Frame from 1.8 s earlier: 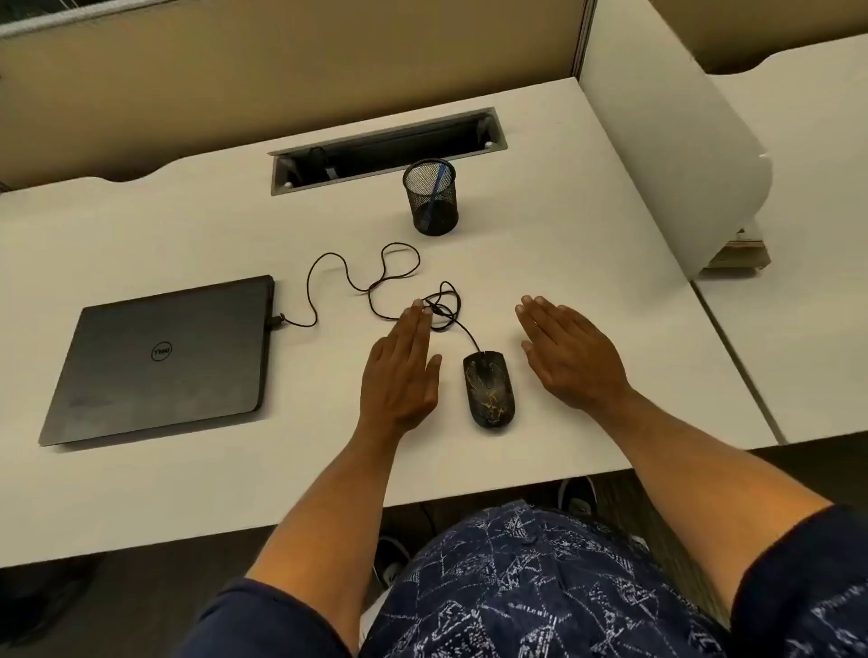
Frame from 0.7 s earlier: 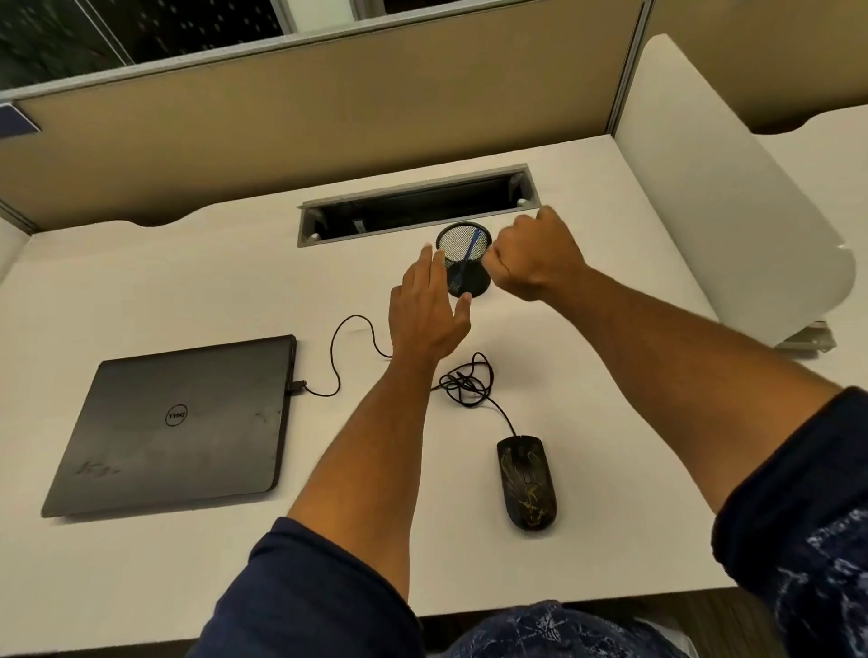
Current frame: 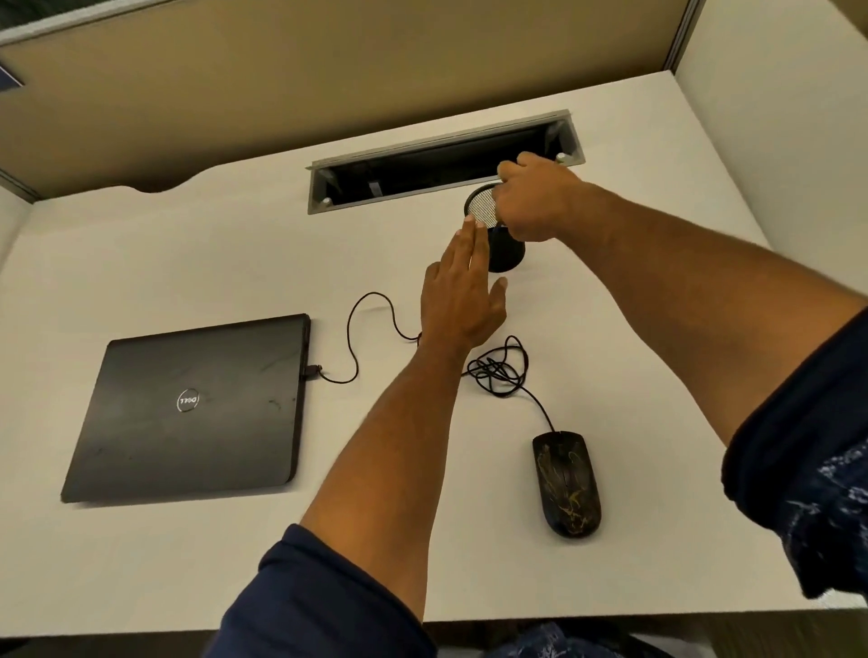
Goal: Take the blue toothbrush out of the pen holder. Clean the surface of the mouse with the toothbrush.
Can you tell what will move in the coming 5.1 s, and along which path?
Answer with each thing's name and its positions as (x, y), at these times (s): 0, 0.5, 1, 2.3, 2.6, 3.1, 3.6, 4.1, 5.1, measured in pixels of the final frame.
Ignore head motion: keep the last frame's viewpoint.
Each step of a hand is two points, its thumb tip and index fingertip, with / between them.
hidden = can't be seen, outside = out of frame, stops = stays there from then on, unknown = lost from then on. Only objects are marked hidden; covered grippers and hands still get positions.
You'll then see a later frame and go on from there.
small blue toothbrush: (517, 213) (531, 203) (551, 290) (589, 403) (599, 420) (607, 442) (600, 450) (603, 435) (595, 441)
left hand: (502, 277)/(476, 227) (502, 263)/(482, 215) (512, 280)/(514, 281) (565, 443)/(533, 411) (600, 547)/(544, 412) (597, 550)/(534, 418) (595, 543)/(535, 422) stops
right hand: (512, 228)/(513, 206) (569, 191)/(553, 194) (584, 300)/(566, 287) (601, 409)/(593, 417) (611, 423)/(606, 432) (610, 440)/(612, 449) (606, 448)/(610, 461) (606, 433)/(613, 444) (605, 441)/(609, 450)

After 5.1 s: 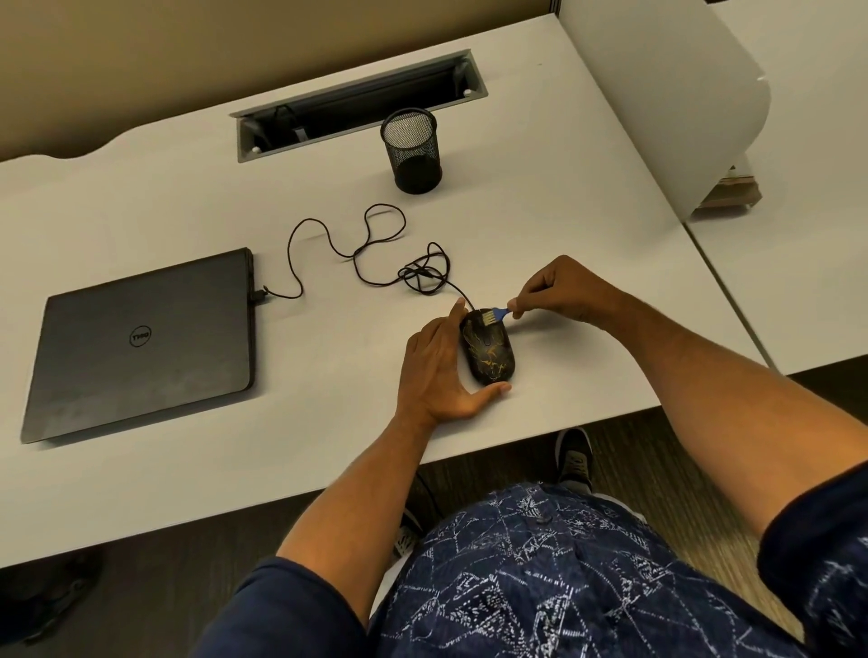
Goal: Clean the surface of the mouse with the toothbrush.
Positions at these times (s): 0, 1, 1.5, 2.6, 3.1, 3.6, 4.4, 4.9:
small blue toothbrush: (507, 311) (524, 305) (523, 309) (505, 308) (520, 301) (521, 313) (503, 300) (505, 290)
right hand: (513, 306)/(518, 314) (526, 299)/(531, 307) (528, 307)/(531, 313) (508, 302)/(512, 310) (523, 297)/(528, 304) (526, 309)/(530, 315) (509, 296)/(514, 300) (506, 287)/(512, 293)

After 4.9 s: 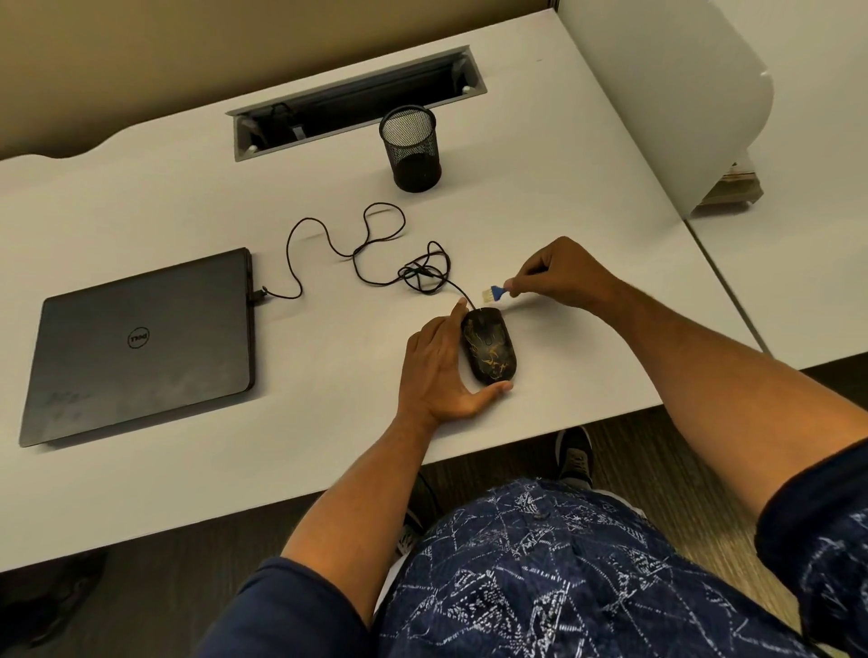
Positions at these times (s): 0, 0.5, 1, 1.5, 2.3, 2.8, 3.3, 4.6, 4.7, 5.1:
small blue toothbrush: (506, 289) (529, 303) (523, 304) (512, 307) (523, 306) (512, 313) (527, 317) (529, 313) (522, 307) (517, 310)
right hand: (507, 286)/(513, 292) (529, 298)/(535, 303) (525, 300)/(530, 306) (516, 304)/(520, 308) (527, 300)/(532, 306) (518, 310)/(522, 313) (533, 316)/(534, 319) (532, 309)/(535, 311) (524, 303)/(529, 308) (522, 305)/(526, 311)

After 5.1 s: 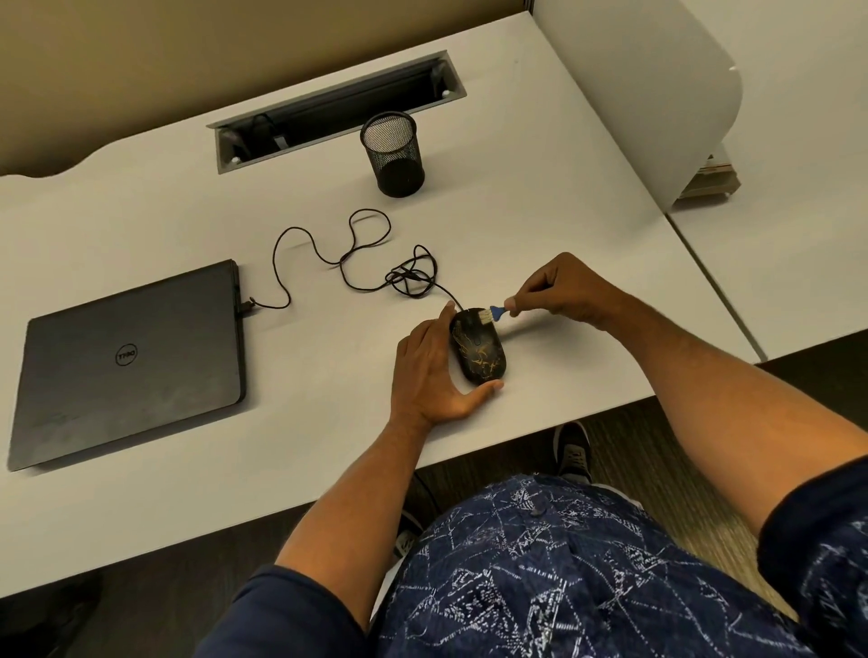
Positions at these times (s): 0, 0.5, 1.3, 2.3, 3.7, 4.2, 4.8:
small blue toothbrush: (505, 309) (505, 325) (523, 326) (504, 311) (503, 305) (517, 329) (511, 316)
right hand: (509, 304)/(513, 310) (505, 320)/(513, 324) (523, 323)/(528, 325) (509, 310)/(508, 308) (505, 301)/(512, 308) (519, 324)/(523, 327) (513, 311)/(517, 314)

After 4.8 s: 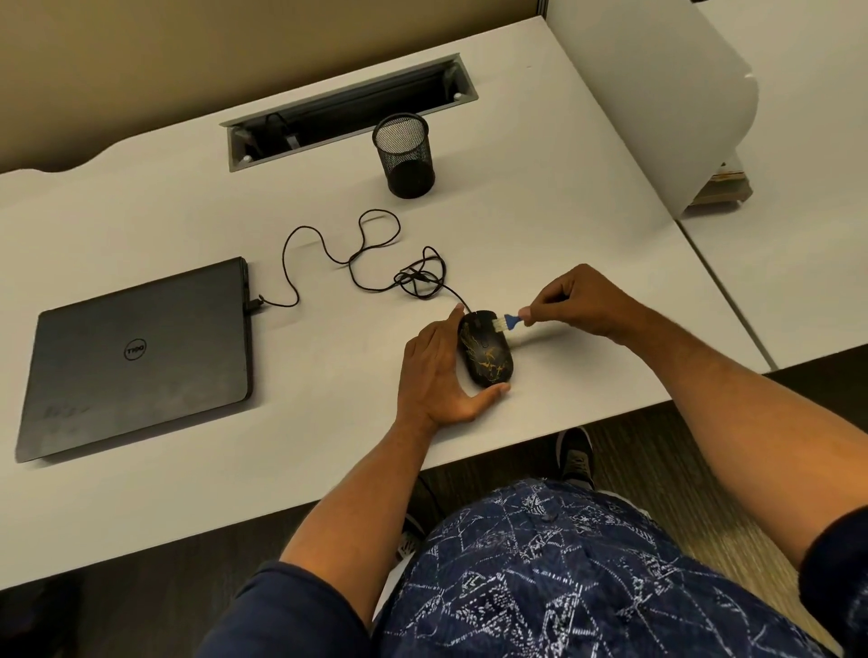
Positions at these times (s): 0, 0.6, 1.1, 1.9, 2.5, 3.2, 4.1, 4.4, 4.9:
small blue toothbrush: (519, 319) (528, 329) (524, 324) (533, 330) (532, 344) (531, 350) (522, 337) (532, 330) (529, 328)
right hand: (522, 314)/(526, 317) (530, 325)/(533, 328) (529, 321)/(530, 323) (535, 327)/(537, 330) (534, 341)/(534, 340) (536, 346)/(534, 342) (530, 337)/(522, 328) (542, 331)/(534, 324) (538, 331)/(532, 323)

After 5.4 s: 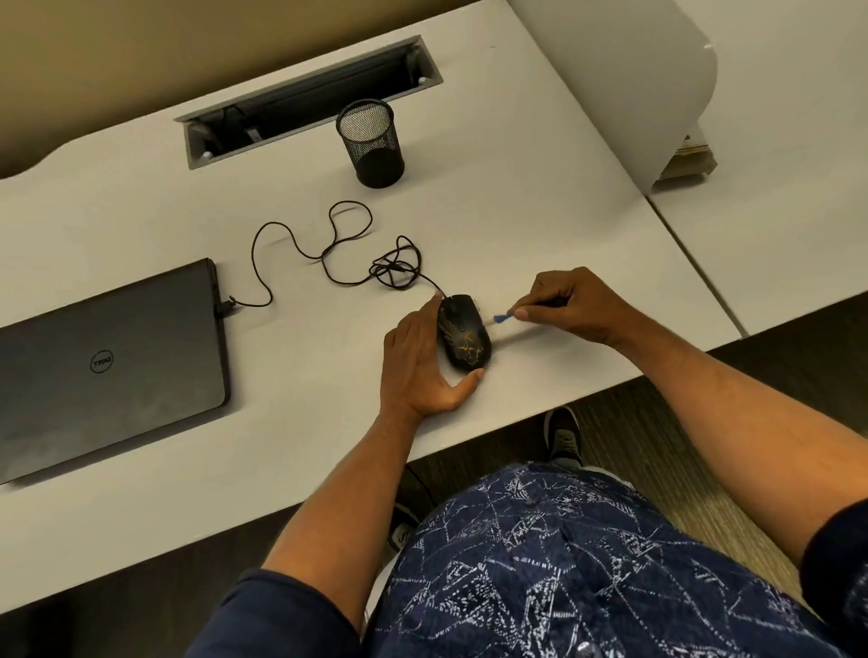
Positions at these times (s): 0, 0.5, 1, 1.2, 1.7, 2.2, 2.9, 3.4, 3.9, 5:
small blue toothbrush: (509, 315) (502, 308) (500, 323) (508, 340) (504, 334) (503, 323) (507, 333) (504, 321) (503, 345) (498, 346)
right hand: (520, 316)/(512, 308) (513, 312)/(504, 301) (511, 320)/(500, 312) (516, 336)/(505, 330) (513, 332)/(501, 324) (513, 321)/(502, 313) (516, 329)/(503, 324) (511, 320)/(498, 315) (511, 342)/(498, 339) (505, 346)/(491, 341)

